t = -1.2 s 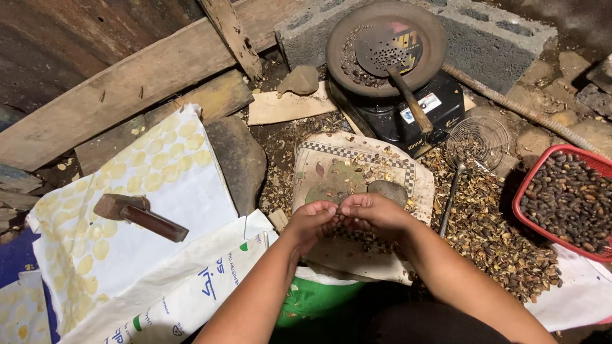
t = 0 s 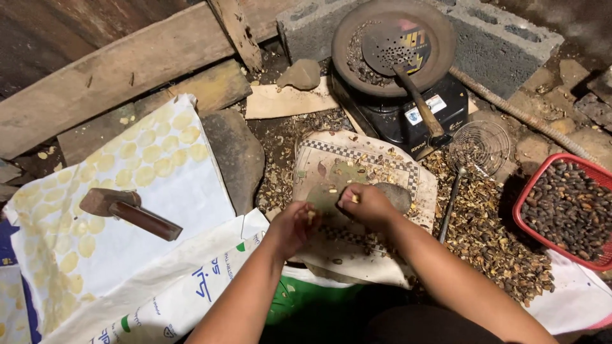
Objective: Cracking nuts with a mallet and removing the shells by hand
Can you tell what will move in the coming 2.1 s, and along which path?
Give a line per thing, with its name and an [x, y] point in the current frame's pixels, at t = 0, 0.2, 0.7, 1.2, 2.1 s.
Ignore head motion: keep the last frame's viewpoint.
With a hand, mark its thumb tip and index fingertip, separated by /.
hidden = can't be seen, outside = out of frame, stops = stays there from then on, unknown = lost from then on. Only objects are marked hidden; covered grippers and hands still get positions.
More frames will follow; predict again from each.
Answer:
metal mallet with brown handle: [127, 211] [127, 211] [127, 211] [127, 211] [201, 199]
handful of pale nut kernels: [311, 216] [296, 219] [305, 218] [238, 183] hidden
left hand: [308, 199]/[314, 205] [294, 203]/[299, 207] [295, 208]/[308, 206] [237, 174]/[247, 164] [175, 202]/[176, 194]
right hand: [342, 207]/[343, 207] [332, 193]/[332, 192] [318, 212]/[317, 213] [360, 188]/[349, 182] [204, 210]/[214, 202]

